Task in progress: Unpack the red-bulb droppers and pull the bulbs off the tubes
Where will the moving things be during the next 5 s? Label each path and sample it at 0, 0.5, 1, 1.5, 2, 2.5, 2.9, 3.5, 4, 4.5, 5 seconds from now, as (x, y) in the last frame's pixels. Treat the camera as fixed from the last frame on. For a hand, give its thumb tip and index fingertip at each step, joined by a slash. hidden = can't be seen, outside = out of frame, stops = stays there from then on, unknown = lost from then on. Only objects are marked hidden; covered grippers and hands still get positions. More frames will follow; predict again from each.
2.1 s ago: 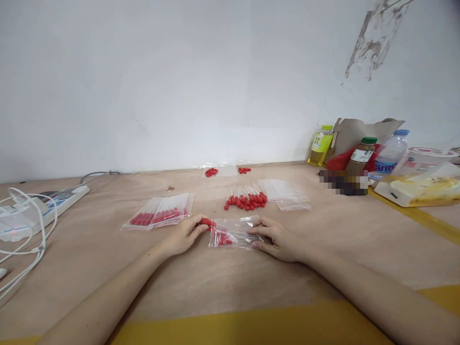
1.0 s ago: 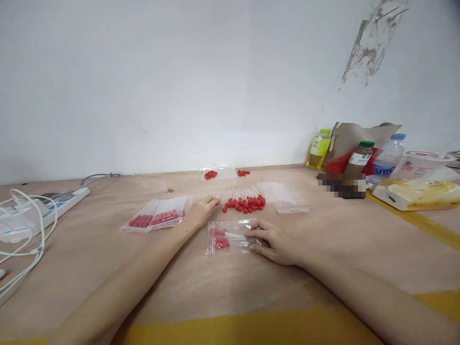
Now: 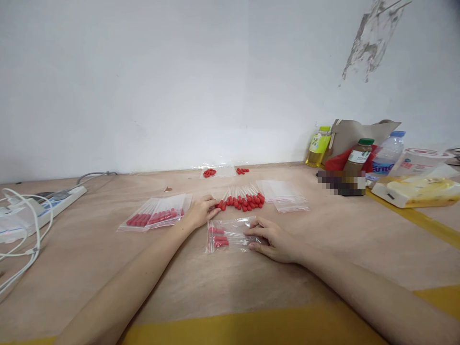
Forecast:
bunch of red-bulb droppers: (226, 239) (226, 239) (226, 239) (226, 239) (224, 237) (211, 229) (166, 199) (217, 199) (220, 201) stops
left hand: (219, 208)/(223, 204) (223, 210)/(218, 207) (216, 200)/(215, 200) (217, 235)/(220, 229) (223, 245)/(221, 240) (210, 236)/(212, 230) (168, 203)/(168, 195) (217, 200)/(224, 197) (225, 204)/(222, 193) (223, 211)/(220, 201) (221, 201)/(219, 204)

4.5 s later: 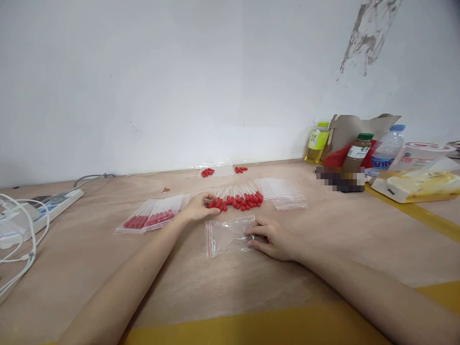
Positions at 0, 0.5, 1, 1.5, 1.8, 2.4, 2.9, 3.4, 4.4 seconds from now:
clear zip bag: (231, 237) (232, 236) (232, 237) (232, 238) (235, 241) (239, 248) (246, 252) (286, 187) hidden
clear zip bag: (159, 212) (159, 212) (159, 212) (159, 212) (159, 212) (159, 212) (158, 212) (161, 210) (235, 267)
left hand: (221, 211)/(218, 201) (219, 200)/(217, 203) (217, 199)/(214, 196) (214, 195)/(213, 196) (231, 237)/(239, 223) (222, 261)/(231, 234) (167, 223)/(172, 213) (161, 224)/(151, 228) (217, 278)/(217, 291)
right hand: (251, 244)/(243, 236) (251, 244)/(243, 236) (251, 244)/(243, 236) (253, 244)/(245, 236) (254, 254)/(243, 236) (246, 234)/(253, 225) (254, 240)/(263, 235) (299, 184)/(305, 183) (261, 295)/(232, 238)

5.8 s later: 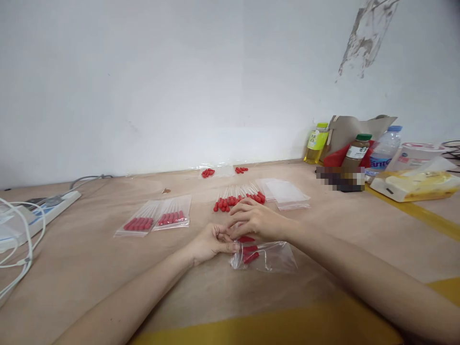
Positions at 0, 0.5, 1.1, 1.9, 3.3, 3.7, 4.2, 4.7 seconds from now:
clear zip bag: (263, 254) (254, 256) (245, 239) (248, 239) (251, 237) (249, 237) (246, 239) (243, 238)
bunch of red-bulb droppers: hidden hidden (236, 238) (237, 241) (230, 243) (226, 241) (221, 241) (193, 216)
left hand: (242, 249)/(242, 243) (235, 237)/(230, 235) (225, 225)/(222, 226) (236, 250)/(230, 244) (224, 249)/(229, 246) (227, 251)/(224, 244) (221, 248)/(219, 244) (188, 221)/(191, 216)
right hand: (236, 235)/(231, 240) (236, 228)/(232, 235) (252, 232)/(256, 228) (258, 236)/(259, 232) (262, 248)/(262, 232) stops

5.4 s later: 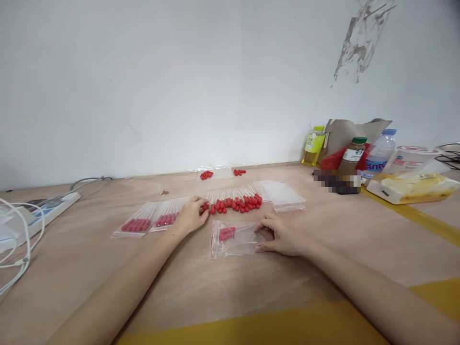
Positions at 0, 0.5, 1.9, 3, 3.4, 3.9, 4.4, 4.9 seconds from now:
bunch of red-bulb droppers: (233, 233) (233, 233) (226, 239) (161, 196) (205, 202) (207, 203) stops
left hand: (207, 210)/(210, 204) (212, 219)/(207, 199) (220, 245)/(226, 242) (159, 199)/(158, 192) (201, 204)/(211, 197) (211, 208)/(212, 195) (212, 209)/(214, 198) (210, 193)/(213, 193)
right hand: (257, 251)/(257, 234) (257, 250)/(257, 234) (258, 258)/(250, 241) (258, 256)/(251, 240) (258, 257)/(251, 240) (258, 257)/(251, 240) (258, 257)/(251, 239) (257, 263)/(242, 237)

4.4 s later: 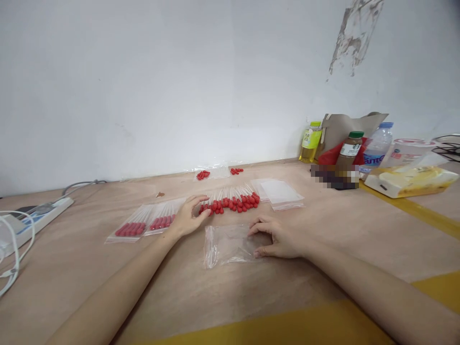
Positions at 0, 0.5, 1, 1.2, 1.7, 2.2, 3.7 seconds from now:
clear zip bag: (164, 217) (164, 217) (164, 217) (164, 217) (164, 217) (164, 217) (224, 241)
left hand: (208, 210)/(210, 199) (206, 194)/(209, 194) (203, 207)/(203, 206) (201, 206)/(202, 204) (226, 271)/(238, 241) (216, 272)/(227, 241) unknown
right hand: (257, 258)/(249, 240) (255, 265)/(240, 238) (255, 265)/(240, 238) (255, 266)/(241, 238) (257, 266)/(241, 238) (242, 244)/(250, 235) (248, 232)/(245, 207)

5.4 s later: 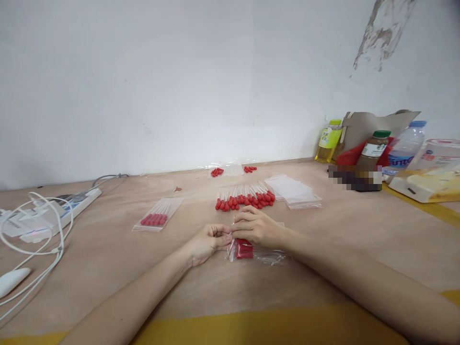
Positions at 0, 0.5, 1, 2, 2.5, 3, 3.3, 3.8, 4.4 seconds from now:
clear zip bag: (255, 249) (255, 249) (252, 238) (252, 236) (254, 237) (250, 236) stops
bunch of red-bulb droppers: hidden hidden (246, 245) (244, 243) (240, 243) (223, 233) (175, 206) (209, 203) (207, 205)
left hand: (236, 239)/(233, 235) (235, 235)/(231, 229) (230, 236)/(232, 234) (239, 248)/(239, 246) (241, 251)/(243, 246) (220, 237)/(217, 230) (170, 209)/(166, 202) (217, 210)/(210, 206) (217, 213)/(208, 202)
right hand: (236, 234)/(234, 238) (238, 225)/(233, 228) (265, 255)/(257, 232) (266, 244)/(265, 237) stops

